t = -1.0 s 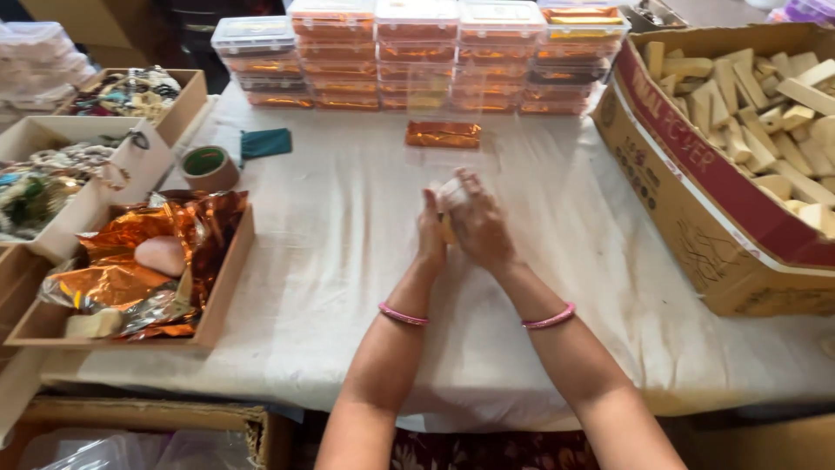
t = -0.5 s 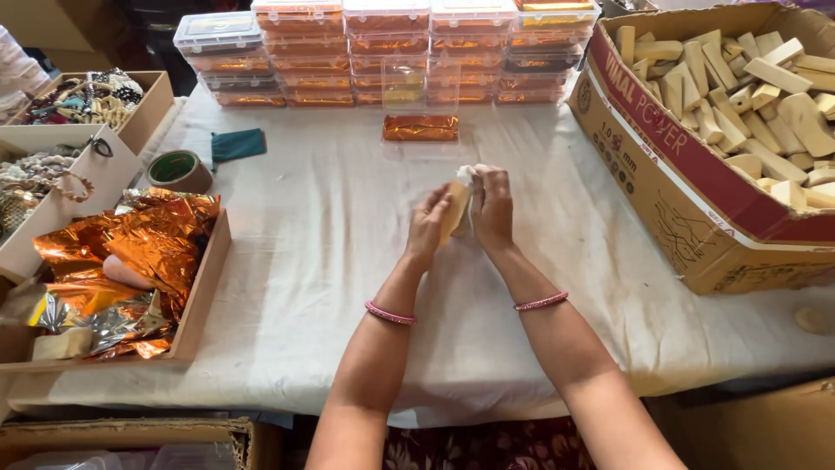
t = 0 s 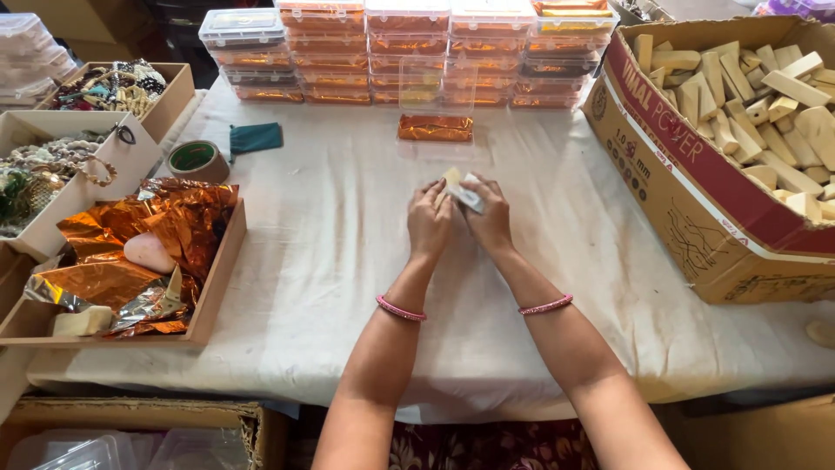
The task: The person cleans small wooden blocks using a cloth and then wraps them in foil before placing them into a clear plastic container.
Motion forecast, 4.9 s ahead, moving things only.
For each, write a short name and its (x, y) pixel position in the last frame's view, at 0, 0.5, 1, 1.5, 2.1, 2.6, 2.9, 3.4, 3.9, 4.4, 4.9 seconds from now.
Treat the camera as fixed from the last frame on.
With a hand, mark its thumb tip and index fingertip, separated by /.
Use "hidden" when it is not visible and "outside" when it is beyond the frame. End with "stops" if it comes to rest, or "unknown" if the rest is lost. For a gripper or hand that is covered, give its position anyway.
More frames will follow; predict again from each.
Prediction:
small wooden block: (450, 184) (449, 206) (452, 220) (440, 209) (447, 214) (459, 200) (422, 194) (428, 188) (435, 181) (463, 191) (488, 212)
white cloth: (467, 195) (480, 170) (470, 185) (469, 204) (465, 179) (488, 185) (480, 225) (452, 175) (432, 193) (475, 211) (504, 182)
left hand: (442, 196)/(436, 179) (420, 178)/(449, 170) (420, 181)/(465, 172) (447, 218)/(424, 178) (433, 181)/(466, 171) (442, 182)/(458, 171) (414, 183)/(416, 175) (422, 184)/(453, 174) (415, 192)/(444, 177) (458, 193)/(480, 192) (483, 205)/(496, 205)
right hand: (463, 203)/(461, 183) (454, 198)/(456, 166) (460, 196)/(471, 167) (468, 205)/(467, 197) (458, 197)/(462, 167) (489, 182)/(488, 159) (466, 213)/(470, 184) (439, 214)/(430, 185) (417, 235)/(414, 190) (472, 190)/(487, 160) (506, 171)/(514, 153)

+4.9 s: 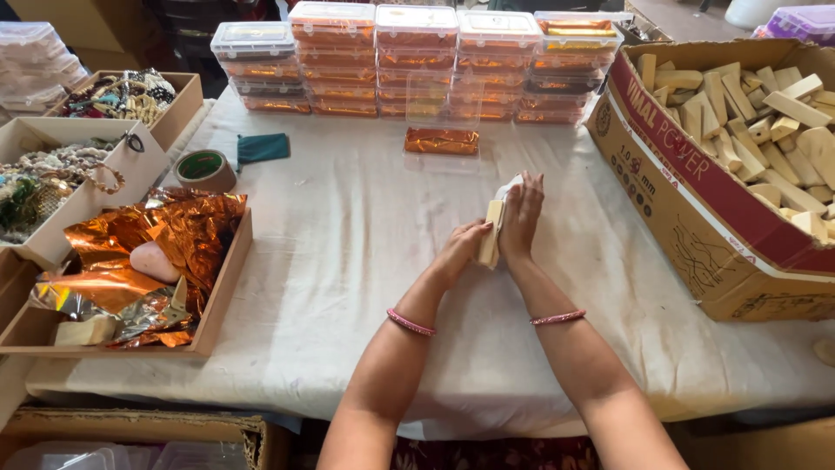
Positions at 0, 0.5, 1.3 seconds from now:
small wooden block: (491, 231) (416, 197) hidden
white cloth: (506, 202) (423, 218) (432, 218)
left hand: (486, 224)/(498, 225) (402, 200)/(430, 197) (426, 212)/(444, 198)
right hand: (508, 191)/(517, 175) (431, 250)/(414, 226) (439, 234)/(436, 202)

